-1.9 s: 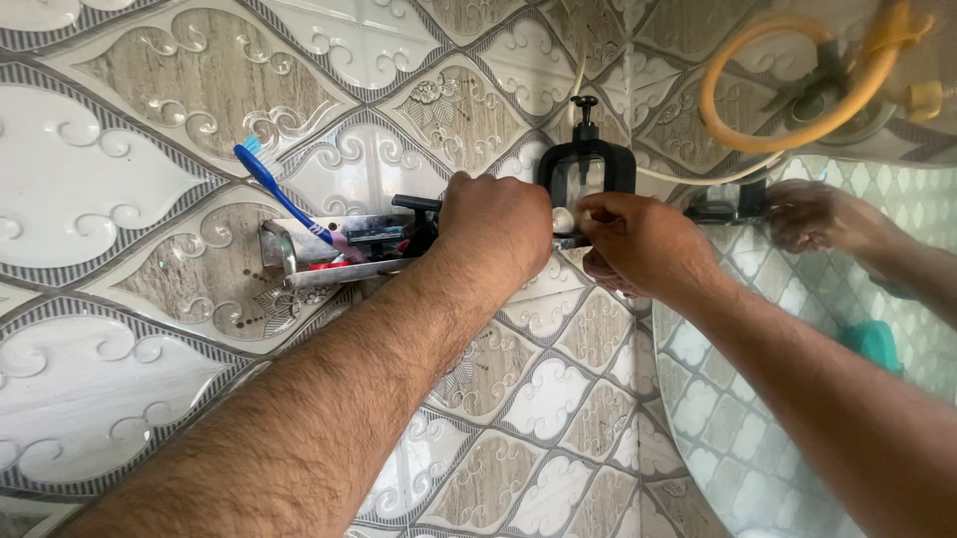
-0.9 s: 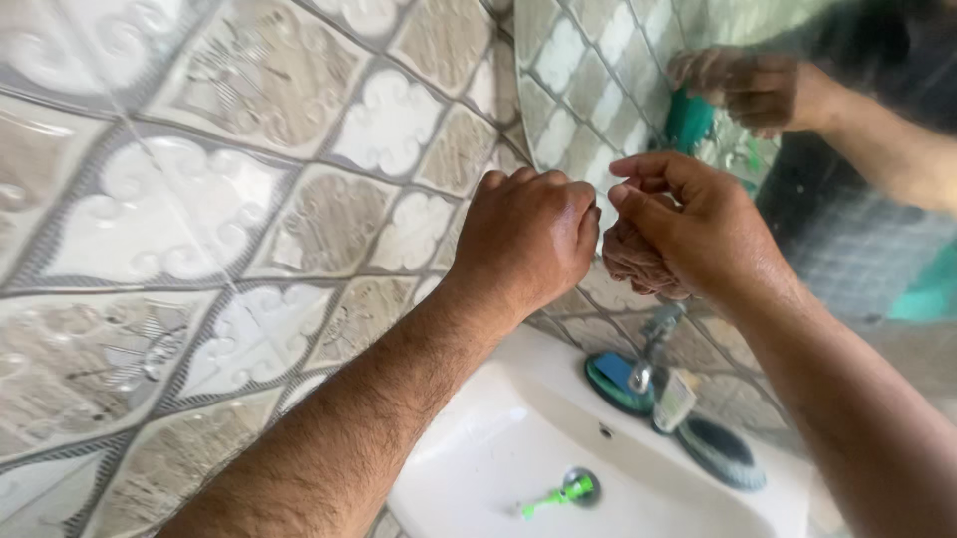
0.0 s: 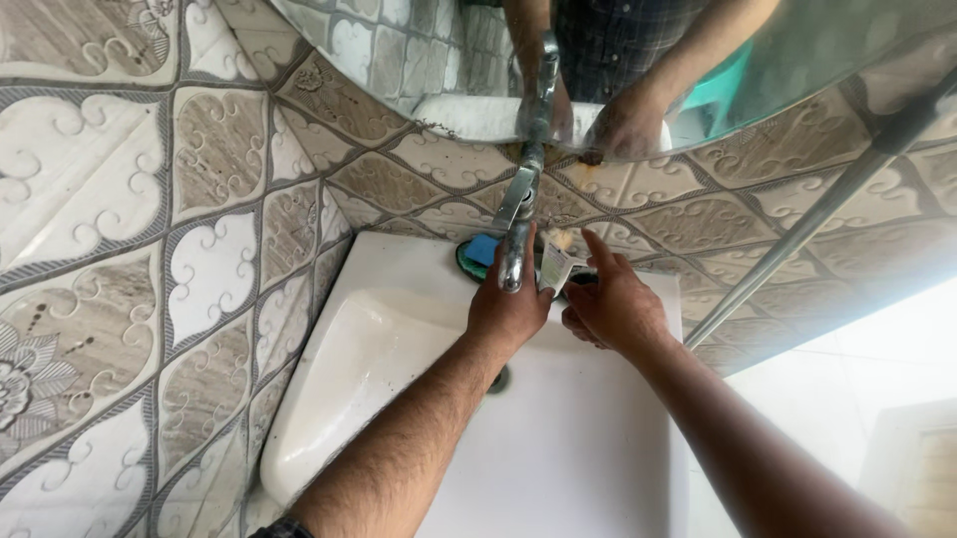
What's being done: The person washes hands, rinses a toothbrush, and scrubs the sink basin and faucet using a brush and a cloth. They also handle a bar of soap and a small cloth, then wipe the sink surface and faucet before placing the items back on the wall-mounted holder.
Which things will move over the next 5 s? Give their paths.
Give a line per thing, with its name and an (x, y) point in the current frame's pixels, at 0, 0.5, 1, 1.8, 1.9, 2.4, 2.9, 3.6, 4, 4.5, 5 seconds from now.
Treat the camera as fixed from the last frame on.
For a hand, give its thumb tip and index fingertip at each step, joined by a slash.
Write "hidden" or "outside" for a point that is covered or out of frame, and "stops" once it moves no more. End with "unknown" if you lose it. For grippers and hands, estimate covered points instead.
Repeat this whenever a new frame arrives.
white and green tube: (555, 269) (560, 267) (548, 252) (385, 313) (324, 287) hidden hidden hidden hidden hidden hidden
pink cloth: (580, 324) (571, 326) (558, 302) (488, 381) (454, 360) (237, 70) hidden hidden hidden outside (618, 292)
left hand: (553, 294)/(530, 227) (553, 286)/(559, 257) (551, 288)/(543, 264) (393, 280)/(380, 284) (322, 249)/(316, 245) unknown
right hand: (571, 287)/(590, 230) (566, 292)/(563, 278) (560, 292)/(562, 246) (437, 339)/(438, 327) (399, 310)/(399, 289) outside unknown

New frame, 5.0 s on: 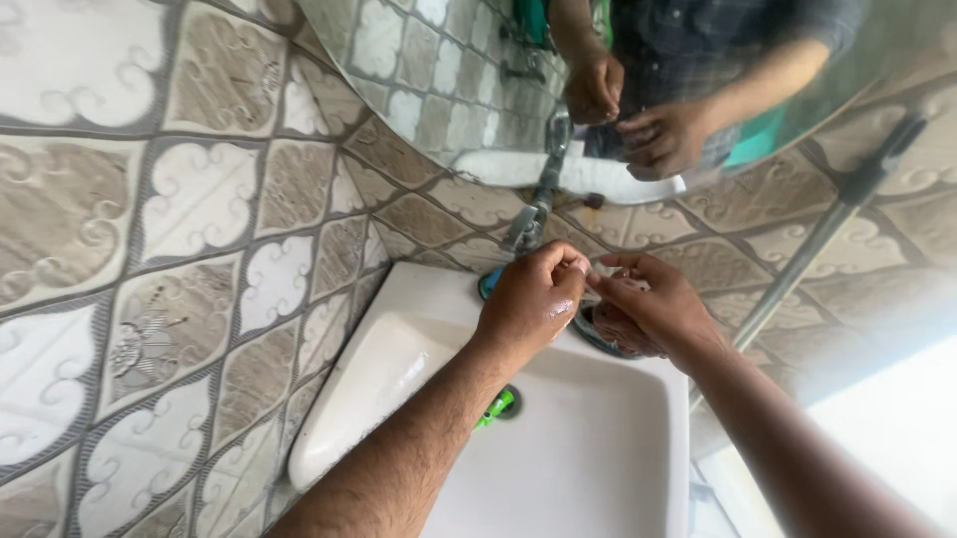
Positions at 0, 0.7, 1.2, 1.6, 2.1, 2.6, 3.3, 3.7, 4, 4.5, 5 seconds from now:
black and white scrub brush: (595, 330) (590, 323) (580, 338) (560, 358) (422, 314) hidden hidden hidden hidden hidden hidden
pink cloth: (621, 329) (608, 375) (605, 391) (602, 408) (516, 330) (544, 81) hidden hidden hidden hidden hidden
left hand: (586, 260)/(585, 265) (580, 355)/(556, 346) (577, 353)/(557, 351) (559, 373)/(531, 366) (370, 257)/(389, 265) unknown
right hand: (596, 275)/(605, 268) (598, 351)/(609, 321) (583, 359)/(593, 356) (568, 375)/(565, 365) (455, 310)/(438, 257) outside unknown

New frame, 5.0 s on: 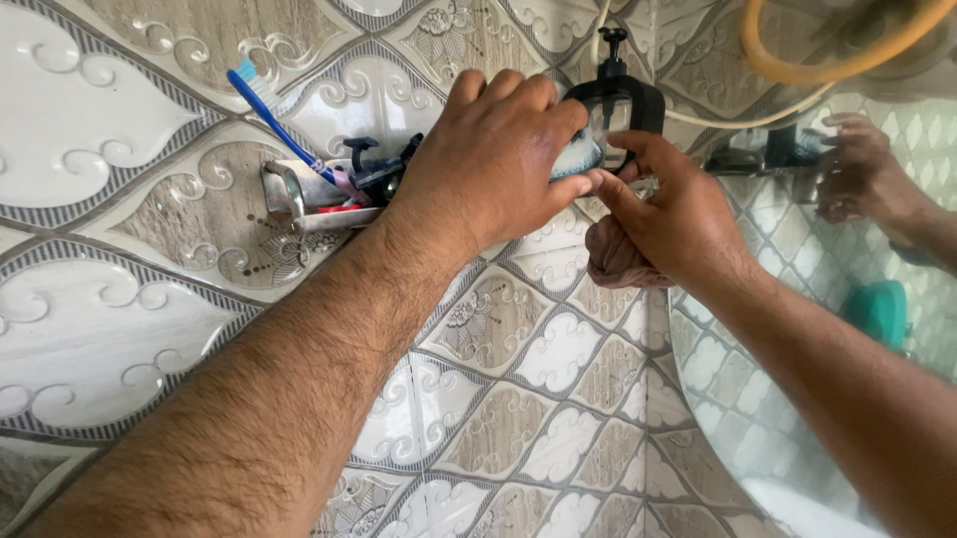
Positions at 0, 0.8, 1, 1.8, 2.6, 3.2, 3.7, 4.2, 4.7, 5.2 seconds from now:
black and white scrub brush: (579, 152) hidden hidden hidden hidden hidden hidden hidden (672, 79) (672, 79)
green toothbrush: outside outside outside hidden outside outside outside (643, 480) (605, 249) outside
pink cloth: (622, 254) (729, 518) outside outside outside outside outside outside (653, 455) (591, 257)
left hand: (586, 186)/(568, 126) (686, 441)/(690, 438) (759, 528)/(766, 530) outside outside outside outside (617, 412)/(616, 408) (623, 224)/(596, 164) outside
right hand: (593, 181)/(618, 142) (724, 429)/(701, 442) (813, 521)/(778, 530) outside outside outside outside outside (627, 349)/(595, 355) (557, 152)/(552, 123)

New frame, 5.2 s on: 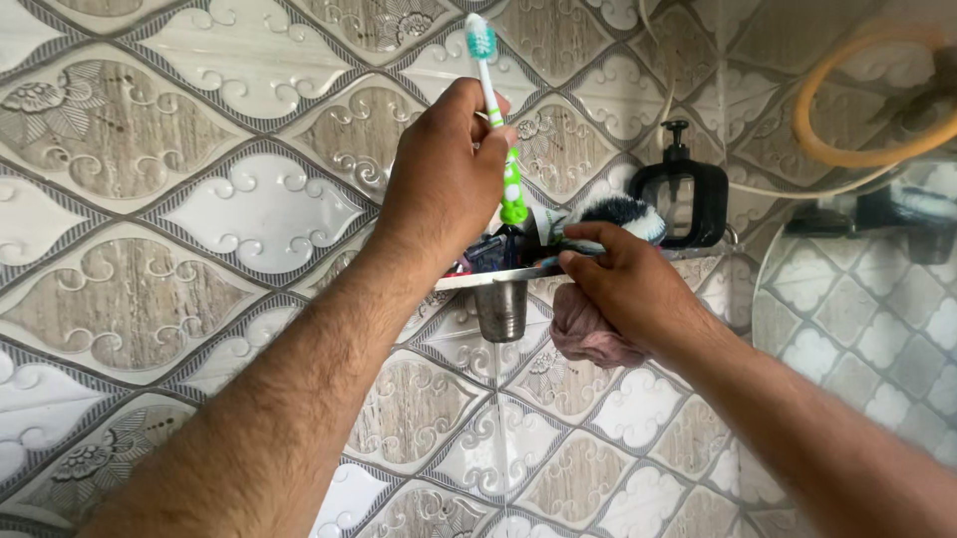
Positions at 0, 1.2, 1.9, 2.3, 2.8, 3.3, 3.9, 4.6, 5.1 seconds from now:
green toothbrush: (498, 127) (472, 195) (487, 258) (433, 241) hidden hidden hidden hidden hidden
pink cloth: (592, 327) (602, 338) (606, 347) (623, 367) outside outside outside outside outside
left hand: (506, 134)/(497, 119) (484, 217)/(479, 221) (462, 205)/(467, 203) (560, 248)/(546, 249) (731, 517)/(728, 532) outside outside outside outside
right hand: (562, 259)/(566, 236) (569, 269)/(574, 250) (571, 279)/(580, 254) (612, 306)/(617, 278) outside outside outside outside outside

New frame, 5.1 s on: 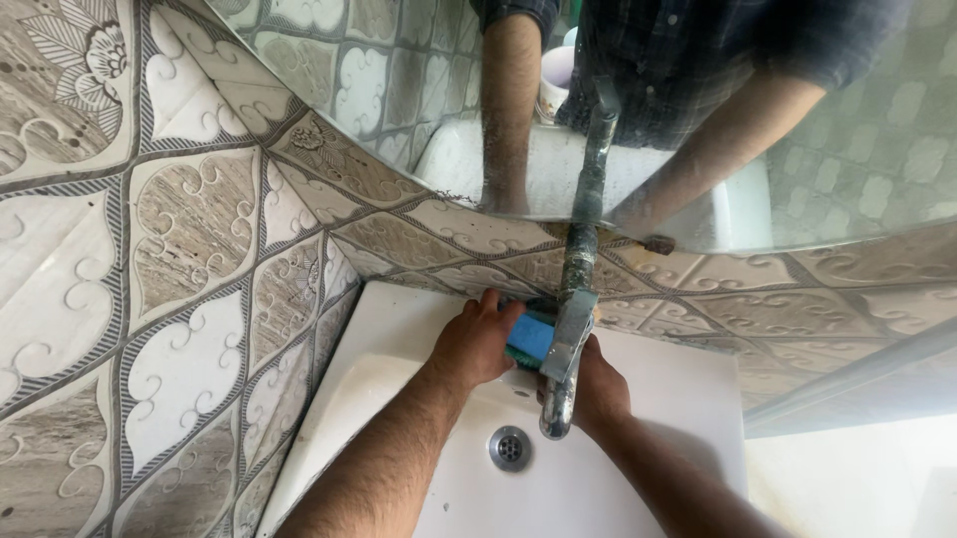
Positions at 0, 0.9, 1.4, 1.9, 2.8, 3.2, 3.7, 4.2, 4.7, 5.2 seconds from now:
blue soap bar: (529, 336) (455, 324) (448, 324) (448, 327) (417, 363) stops
green scrub brush: (535, 353) (519, 347) (518, 351) (517, 354) (517, 376) (511, 421) (549, 436) (556, 446) (560, 447) (548, 443)
pink cloth: (565, 416) (543, 405) (545, 408) (542, 414) (552, 458) (588, 508) (610, 471) (609, 498) (645, 476) (647, 368)
chrome faucet lever: (568, 336) (568, 336) (568, 336) (568, 336) (568, 336) (568, 336) (568, 341) (563, 390) (568, 399) (578, 469)
left hand: (506, 369)/(516, 308) (451, 347)/(437, 306) (448, 347)/(426, 320) (447, 348)/(425, 327) (502, 345)/(471, 331) (504, 388)/(489, 376) (547, 386)/(535, 372) (552, 389)/(537, 374) (553, 394)/(538, 375) (516, 369)/(537, 368)
right hand: (534, 381)/(572, 344) (526, 390)/(575, 355) (528, 392)/(559, 328) (526, 396)/(555, 339) (520, 413)/(540, 415) (560, 421)/(565, 401) (552, 352)/(583, 357) (523, 362)/(591, 321) (569, 339)/(595, 338) (590, 367)/(594, 343)

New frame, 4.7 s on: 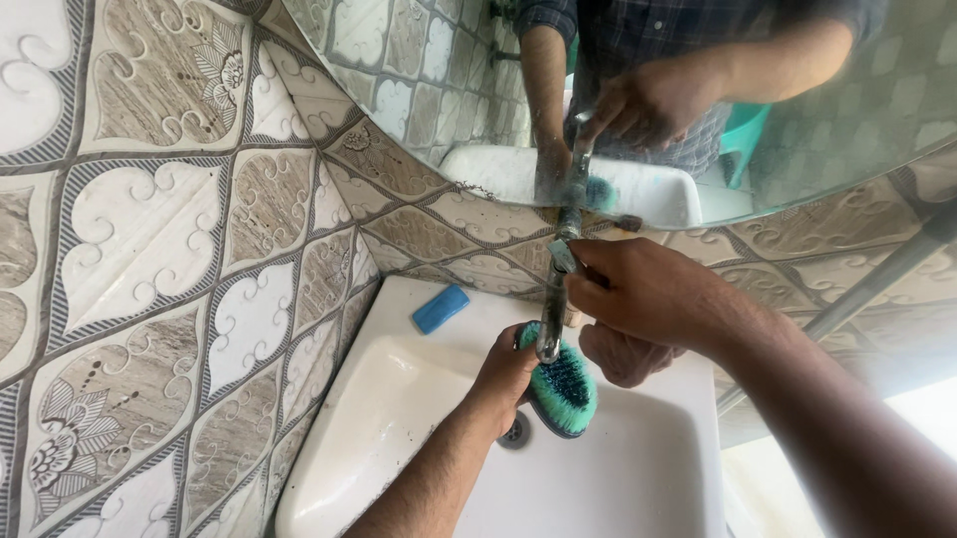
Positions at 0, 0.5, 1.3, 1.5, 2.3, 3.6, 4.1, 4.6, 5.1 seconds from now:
green scrub brush: (559, 386) (549, 386) (558, 402) (543, 330) (532, 387) (542, 381) (549, 413) (546, 393) (557, 357)
pink cloth: (625, 354) (632, 300) (621, 338) stops
left hand: (555, 340)/(541, 331) (522, 322)/(540, 325) (548, 319)/(541, 297) (593, 372)/(550, 328) (504, 309)/(505, 301) (544, 359)/(534, 346) (537, 318)/(539, 307) (528, 301)/(540, 301) (535, 275)/(545, 274)
right hand: (570, 278)/(591, 284) (587, 318)/(591, 300) (563, 347)/(532, 352) (575, 333)/(534, 336) (545, 352)/(522, 351) (557, 357)/(560, 337) (556, 363)/(520, 380) (554, 344)/(524, 357) (558, 310)/(544, 315)

